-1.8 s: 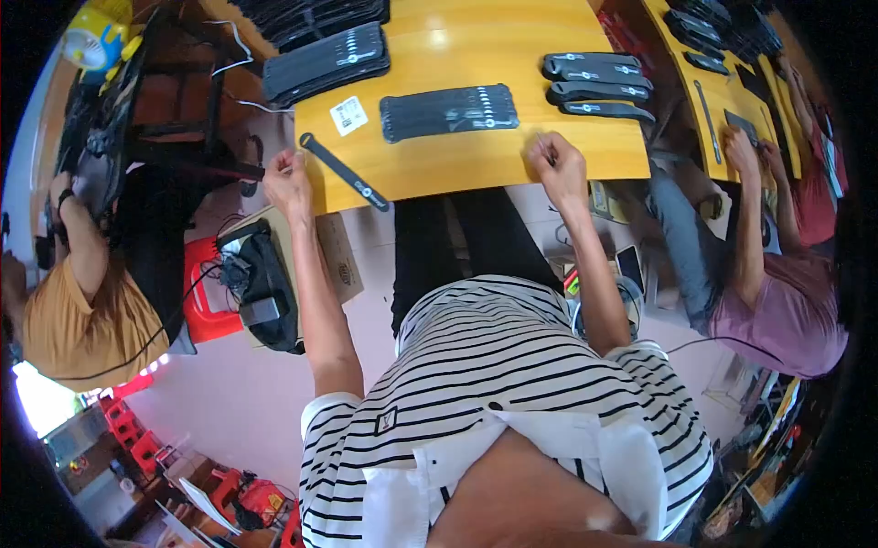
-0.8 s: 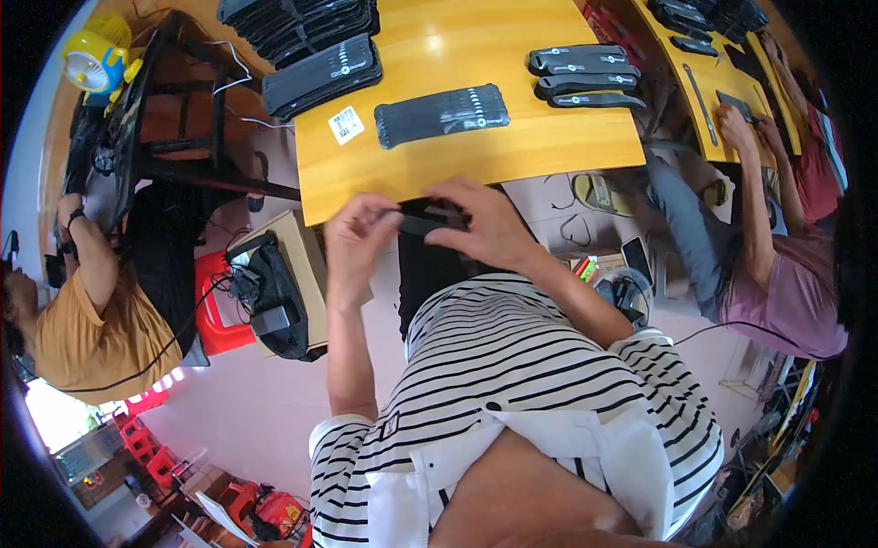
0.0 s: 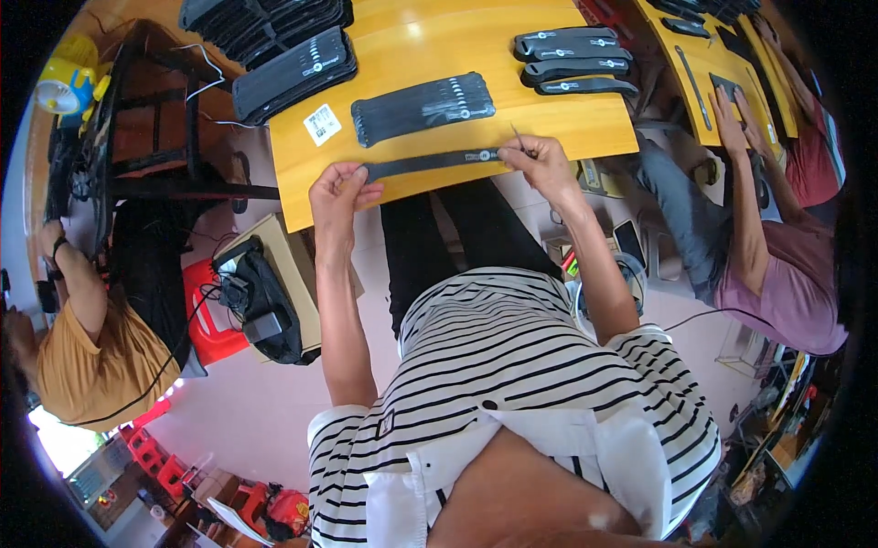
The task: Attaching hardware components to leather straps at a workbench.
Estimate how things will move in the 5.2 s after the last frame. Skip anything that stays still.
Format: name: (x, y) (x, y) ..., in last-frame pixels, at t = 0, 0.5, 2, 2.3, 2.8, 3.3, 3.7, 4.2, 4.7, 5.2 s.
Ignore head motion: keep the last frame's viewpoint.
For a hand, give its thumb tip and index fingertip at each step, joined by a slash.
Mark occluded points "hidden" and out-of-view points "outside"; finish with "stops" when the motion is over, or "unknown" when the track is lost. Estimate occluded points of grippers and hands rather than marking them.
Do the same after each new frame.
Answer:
black strap with white logo: (431, 162) (428, 131) (427, 131) (427, 130) (427, 131) (425, 128) hidden hidden hidden hidden
sheet of overlapping black straps: (423, 108) (423, 108) (423, 108) (423, 108) (423, 108) (423, 108) (423, 108) (425, 109) (432, 107) (355, 122)
yellow-handled screwdriver: (524, 148) (513, 111) (504, 104) (504, 103) (504, 105) (506, 101) (527, 110) (516, 99) stops
left hand: (364, 167)/(364, 166) (364, 137)/(363, 141) (364, 139)/(363, 145) (365, 138)/(362, 143) (365, 138)/(361, 144) (362, 140)/(356, 144) (346, 126)/(341, 136) (362, 97)/(348, 122) (369, 89)/(368, 108) (250, 166)/(275, 183)
right hand: (500, 154)/(498, 155) (492, 120)/(497, 122) (491, 109)/(498, 111) (491, 108)/(499, 111) (492, 108)/(499, 111) (488, 110)/(497, 109) (523, 116)/(524, 110) stops

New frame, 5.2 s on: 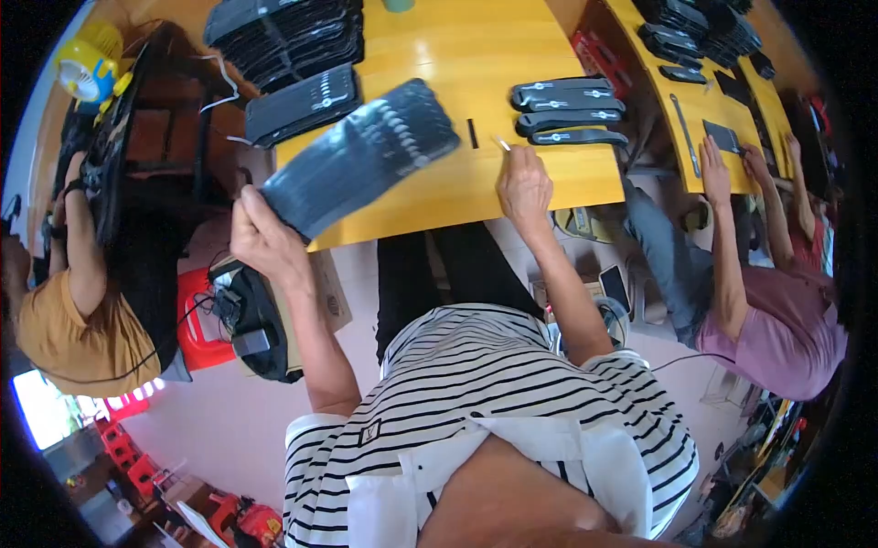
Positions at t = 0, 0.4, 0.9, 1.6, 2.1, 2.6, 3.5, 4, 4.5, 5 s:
sheet of overlapping black straps: (359, 159) (354, 184) (397, 196) (414, 212) (411, 192) (368, 214) (309, 110) (313, 96) (309, 96) (306, 97)
yellow-handled screwdriver: (508, 149) (515, 155) (525, 162) stops
left hand: (263, 185)/(283, 204) (268, 209)/(288, 223) (317, 200)/(335, 192) (360, 222)/(368, 212) (355, 222)/(366, 217) (347, 214)/(345, 197) (263, 129)/(257, 126) (268, 115)/(258, 115) (269, 117)/(258, 116) (300, 89)/(287, 73)
right hand: (515, 163)/(516, 158) (505, 156)/(499, 139) (458, 137)/(447, 155) (470, 153)/(462, 165) (472, 142)/(465, 155) (446, 239)/(440, 195) (363, 83)/(368, 77) (354, 74)/(365, 63) (352, 65)/(364, 51) (316, 89)/(314, 65)

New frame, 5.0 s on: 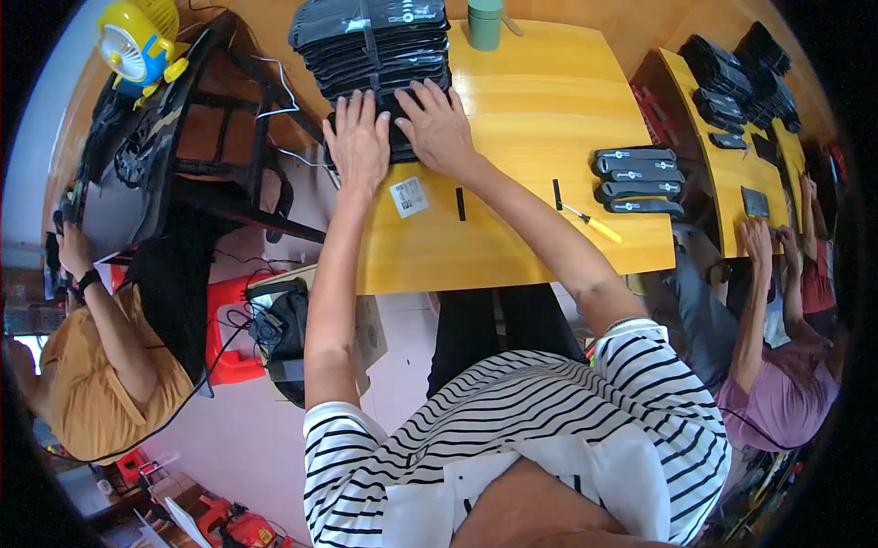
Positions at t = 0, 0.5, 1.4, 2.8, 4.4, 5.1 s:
yellow-handled screwdriver: (594, 225) (594, 225) (594, 225) hidden (584, 314) (573, 297)
bundle of black straps: (645, 207) (645, 207) (630, 201) (539, 286) (484, 238) (482, 234)
left hand: (384, 115)/(369, 93) (393, 127)/(383, 104) (620, 181)/(626, 132) (523, 315)/(534, 326) (534, 269)/(526, 256) (536, 268)/(525, 253)
right hand: (403, 119)/(403, 92) (411, 133)/(414, 103) (657, 213)/(667, 196) (592, 242)/(594, 215) (589, 285)/(573, 272) (576, 305)/(562, 283)

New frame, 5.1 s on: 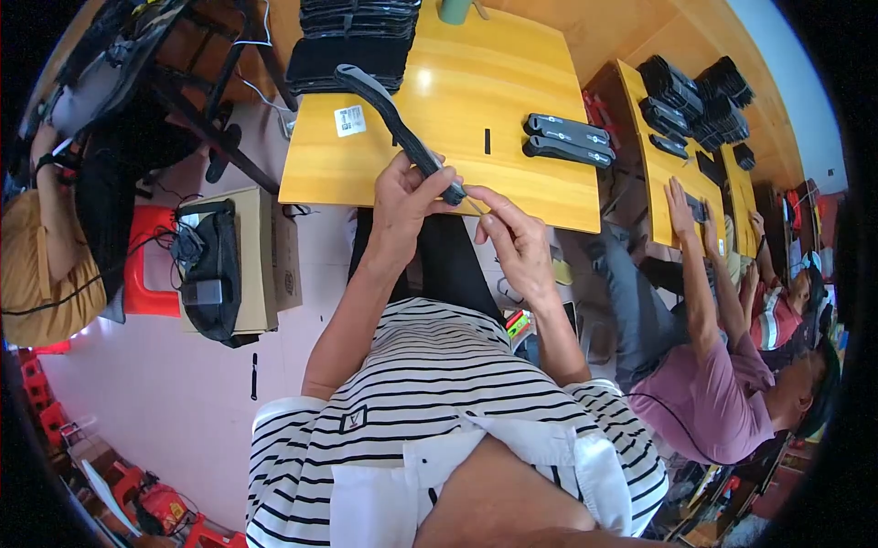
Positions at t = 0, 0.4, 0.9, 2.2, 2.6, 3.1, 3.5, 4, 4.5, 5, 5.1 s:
yellow-handled screwdriver: (487, 218) (487, 219) (490, 220) (501, 222) (501, 228) (503, 229) (504, 232) (495, 238) stops
bundle of black straps: (401, 132) (398, 129) (402, 131) (423, 153) (431, 158) (435, 159) (438, 160) (418, 153) stops
left hand: (448, 170)/(440, 160) (450, 171)/(440, 160) (454, 176)/(445, 163) (453, 180)/(459, 173) (457, 186)/(463, 181) unknown
right hand: (488, 217)/(474, 190) (488, 219)/(472, 190) (490, 222)/(473, 192) (505, 227)/(489, 199) (512, 237)/(489, 203) (512, 236)/(491, 208) (513, 238)/(492, 210) (506, 239)/(485, 203) (497, 241)/(475, 213) (495, 230)/(480, 203) (497, 229)/(481, 202)

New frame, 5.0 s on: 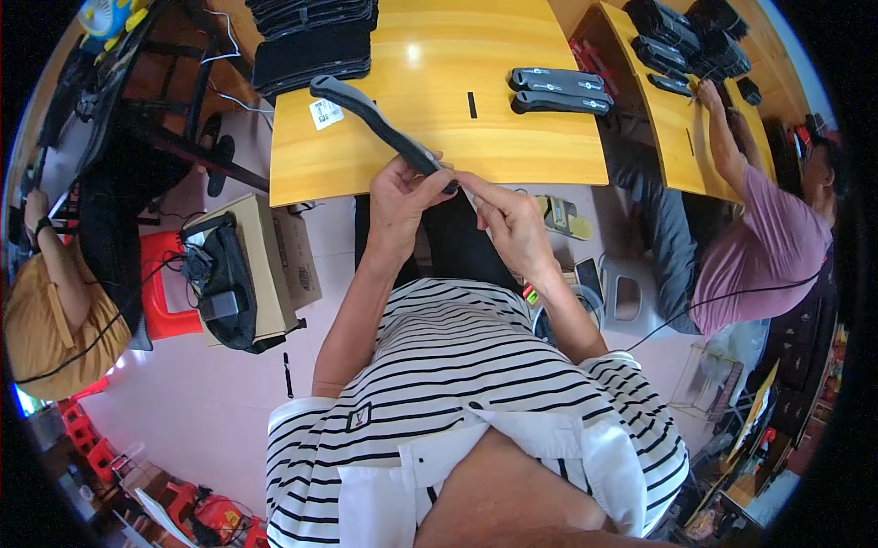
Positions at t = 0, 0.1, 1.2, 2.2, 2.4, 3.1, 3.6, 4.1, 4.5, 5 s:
yellow-handled screwdriver: (476, 210) (477, 211) hidden (457, 197) (460, 200) (457, 194) (453, 207) (481, 171) (499, 149) (515, 127)
bundle of black straps: (386, 132) (388, 133) (371, 141) (374, 152) (373, 150) (360, 148) (389, 159) (380, 150) (419, 208) (353, 191)
left hand: (446, 173)/(437, 158) (447, 176)/(439, 159) (440, 181)/(429, 162) (424, 184)/(419, 171) (426, 185)/(422, 170) (432, 186)/(423, 166) (425, 192)/(429, 181) (432, 188)/(431, 172) (449, 249)/(449, 221) (393, 221)/(391, 197)
right hand: (484, 203)/(462, 177) (485, 202)/(463, 175) (464, 198)/(452, 175) (460, 204)/(440, 182) (468, 201)/(451, 177) (461, 197)/(447, 175) (469, 207)/(440, 184) (466, 204)/(440, 175) (497, 149)/(482, 121) (528, 146)/(517, 121)

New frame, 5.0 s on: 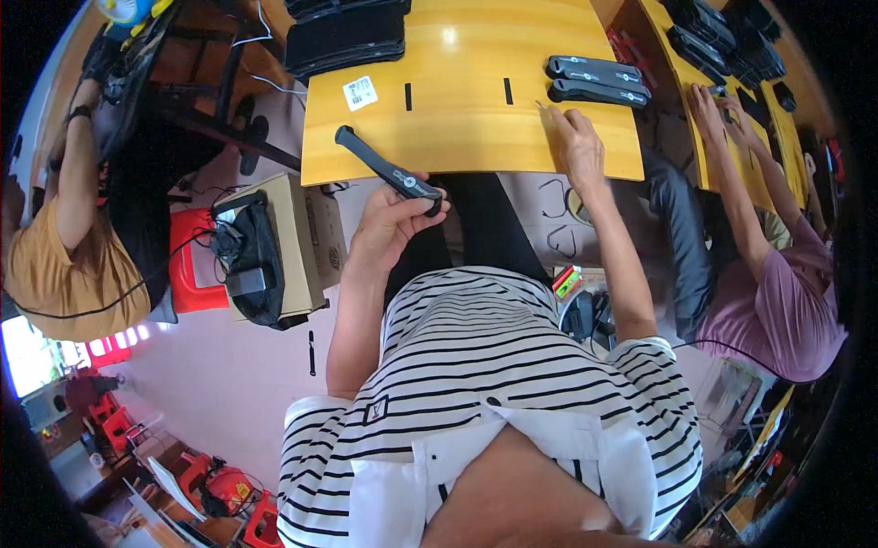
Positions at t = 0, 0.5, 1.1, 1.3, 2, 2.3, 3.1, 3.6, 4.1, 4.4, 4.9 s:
yellow-handled screwdriver: (551, 115) (571, 125) stops
bundle of black straps: (386, 169) (396, 166) (413, 173) (414, 171) (432, 133) (460, 132) (246, 215) (320, 134) (343, 116) (346, 86) (346, 86)
black strap with white logo: hidden hidden hidden hidden hidden hidden (568, 206) (510, 200) (509, 184) (453, 179) (451, 125)
left hand: (425, 200)/(424, 177) (433, 204)/(435, 182) (457, 232)/(457, 202) (466, 228)/(464, 196) (463, 189)/(463, 173) (455, 193)/(449, 175) (252, 247)/(260, 247) (323, 148)/(334, 149) (330, 141)/(319, 137) (451, 161)/(456, 155) (406, 126)/(404, 130)
right hand: (564, 135)/(553, 109) (498, 169)/(494, 147) (467, 224)/(459, 220) (472, 212)/(468, 208) (486, 187)/(477, 189) (468, 194)/(480, 224) (640, 187)/(661, 213) (575, 219)/(576, 224) (558, 189)/(554, 196) (510, 180)/(506, 183) (513, 119)/(509, 129)

